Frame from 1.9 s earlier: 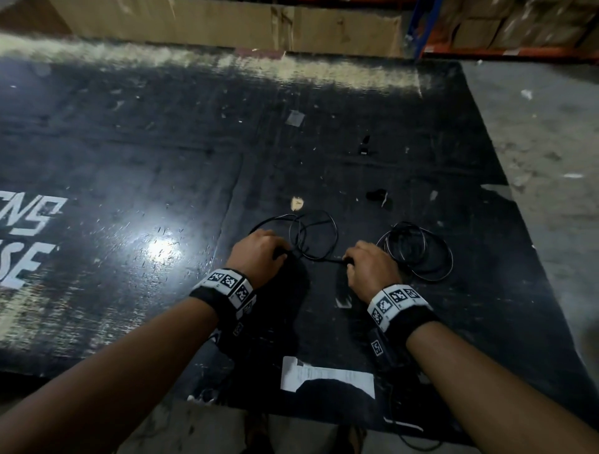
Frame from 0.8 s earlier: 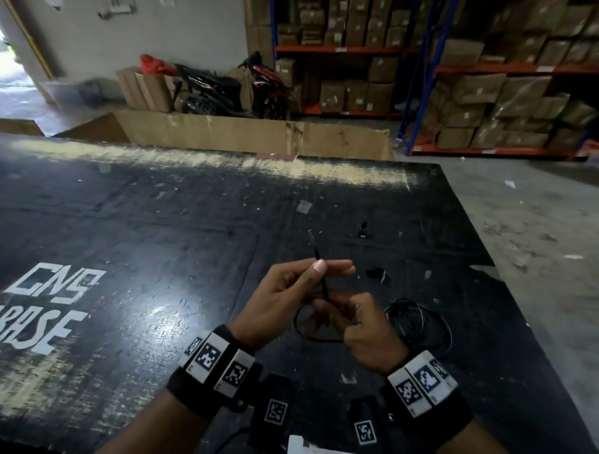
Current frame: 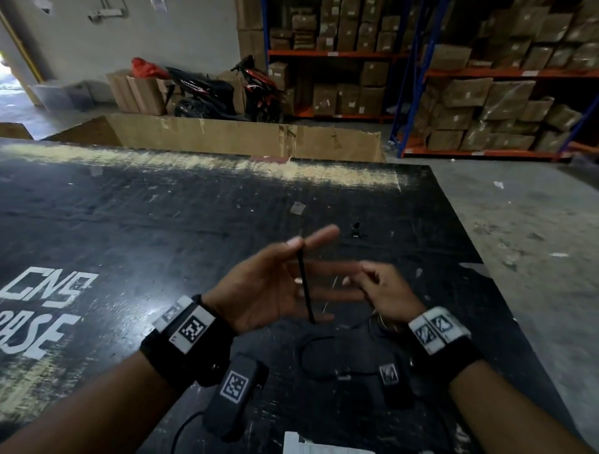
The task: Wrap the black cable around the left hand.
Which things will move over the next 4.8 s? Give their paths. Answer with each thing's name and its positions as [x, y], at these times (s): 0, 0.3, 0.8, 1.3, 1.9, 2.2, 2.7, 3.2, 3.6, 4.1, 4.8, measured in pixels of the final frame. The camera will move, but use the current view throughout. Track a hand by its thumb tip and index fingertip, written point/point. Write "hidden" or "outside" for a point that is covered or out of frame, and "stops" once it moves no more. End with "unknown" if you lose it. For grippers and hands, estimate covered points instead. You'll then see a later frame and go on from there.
black cable: [313, 309] [315, 304] [295, 243] [306, 255] [311, 296] [289, 255] [313, 278] [318, 324] [286, 284] [300, 250] [306, 307]
left hand: [304, 246]/[339, 236] [320, 277]/[347, 273] [267, 205]/[289, 192] [292, 215]/[331, 205] [314, 274]/[333, 272] [277, 225]/[297, 214] [311, 248]/[344, 242] [330, 304]/[342, 317] [283, 256]/[306, 253] [290, 215]/[318, 210] [311, 284]/[328, 296]
right hand: [348, 267]/[344, 285] [329, 255]/[337, 264] [332, 290]/[315, 310] [328, 277]/[327, 299] [321, 250]/[336, 261] [316, 283]/[303, 297] [330, 291]/[338, 307] [318, 273]/[339, 275] [337, 279]/[329, 294] [318, 314]/[314, 340] [315, 261]/[327, 272]

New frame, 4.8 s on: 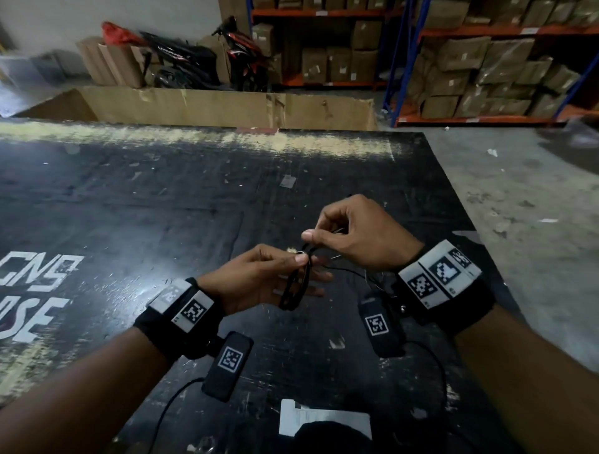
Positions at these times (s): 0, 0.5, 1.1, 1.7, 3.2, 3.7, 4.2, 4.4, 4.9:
black cable: [297, 280] [274, 227] [294, 276] [277, 256] [278, 257] [296, 295] [296, 305] [292, 278] [296, 244]
left hand: [300, 256]/[319, 268] [262, 197]/[282, 187] [294, 247]/[322, 253] [272, 231]/[295, 227] [266, 229]/[284, 220] [300, 271]/[326, 271] [302, 283]/[315, 295] [287, 258]/[305, 259] [281, 219]/[306, 206]
right hand: [304, 232]/[317, 244] [308, 272]/[290, 284] [321, 238]/[330, 258] [295, 255]/[292, 277] [300, 286]/[283, 294] [316, 284]/[339, 287] [310, 268]/[312, 281] [313, 290]/[298, 299] [305, 311]/[290, 334]

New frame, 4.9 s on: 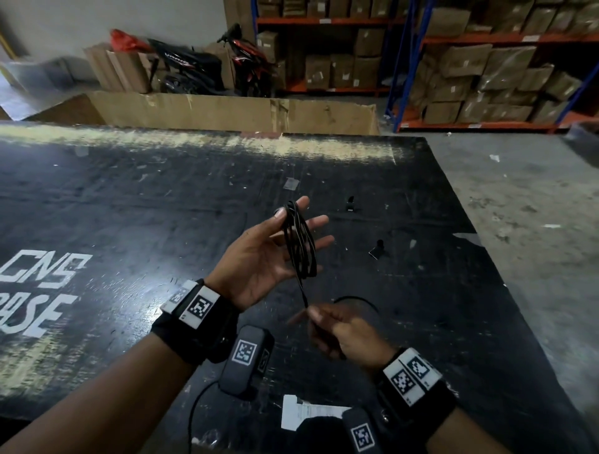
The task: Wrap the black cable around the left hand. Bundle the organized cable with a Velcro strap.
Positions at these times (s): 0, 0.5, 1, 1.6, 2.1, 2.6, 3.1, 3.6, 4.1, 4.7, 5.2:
black cable: [299, 241] [317, 322] [295, 266] [309, 276] [307, 305] [306, 287] [312, 305] [331, 320] [344, 321] [329, 297] [334, 279]
black Velcro strap: [376, 250] [376, 250] [376, 250] [376, 250] [376, 250] [376, 250] [376, 250] [376, 250] [376, 250] [376, 250] [420, 175]
left hand: [285, 216]/[309, 205] [323, 297]/[337, 306] [284, 240]/[303, 234] [300, 243]/[333, 238] [312, 282]/[321, 301] [306, 265]/[324, 260] [321, 282]/[329, 309] [326, 281]/[334, 309] [342, 288]/[339, 314] [328, 270]/[331, 294] [325, 256]/[332, 276]
right hand: [308, 306]/[294, 328] [323, 259]/[344, 266] [321, 280]/[305, 289] [328, 286]/[331, 306] [327, 256]/[323, 277] [312, 288]/[325, 324] [334, 303]/[318, 256] [352, 298]/[348, 278] [364, 299]/[362, 286] [391, 250]/[386, 234] [383, 244]/[382, 241]

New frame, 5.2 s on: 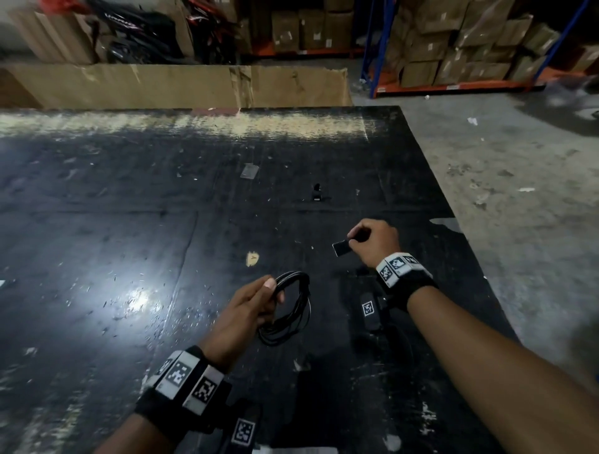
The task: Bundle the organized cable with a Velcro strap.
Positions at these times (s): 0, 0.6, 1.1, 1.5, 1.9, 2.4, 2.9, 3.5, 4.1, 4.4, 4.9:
black cable: [285, 308] [294, 286] [289, 303] [286, 313] [286, 321] [286, 346] [289, 336] [286, 287] [284, 326] [286, 326] [286, 335]
black Velcro strap: [346, 245] [301, 287] [299, 275] [292, 278] [287, 280] [295, 305] [285, 291] [236, 269] [246, 354] [251, 368] [273, 380]
left hand: [273, 279]/[282, 303] [282, 269]/[280, 274] [282, 294]/[274, 267] [274, 285]/[288, 280] [270, 288]/[286, 287] [279, 308]/[294, 312] [272, 296]/[278, 325] [245, 285]/[251, 304] [266, 267]/[281, 287] [279, 279]/[282, 323] [277, 291]/[274, 321]
right hand: [352, 244]/[349, 240] [310, 293]/[320, 293] [304, 291]/[317, 291] [301, 295]/[310, 291] [306, 317]/[298, 301] [310, 305]/[307, 298] [301, 291]/[317, 256] [318, 282]/[316, 288] [291, 308]/[297, 306] [291, 304]/[300, 281] [294, 308]/[309, 304]

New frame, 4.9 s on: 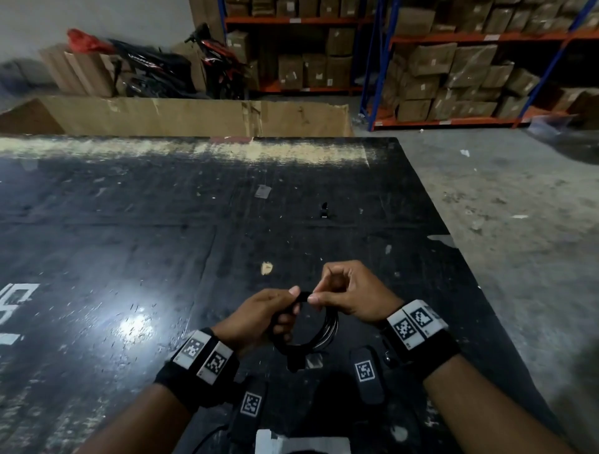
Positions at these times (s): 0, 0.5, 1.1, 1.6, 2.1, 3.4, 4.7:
black cable: [305, 324] [274, 284] [269, 273] [270, 274] [286, 300] [298, 333] [316, 285]
black Velcro strap: [296, 360] [275, 312] [273, 300] [265, 305] [288, 333] [266, 361] [291, 281]
black Velcro strap: [324, 211] [324, 211] [317, 210] [290, 253] [298, 267] [307, 292] [340, 282]
left hand: [297, 286]/[296, 311] [259, 260]/[260, 279] [251, 254]/[260, 266] [250, 252]/[247, 262] [277, 267]/[276, 278] [294, 305]/[300, 316] [285, 286]/[282, 278]
right hand: [312, 301]/[325, 299] [326, 219]/[328, 221] [314, 211]/[318, 213] [304, 263]/[305, 256] [303, 290]/[303, 288] [310, 299]/[320, 295] [340, 283]/[341, 278]

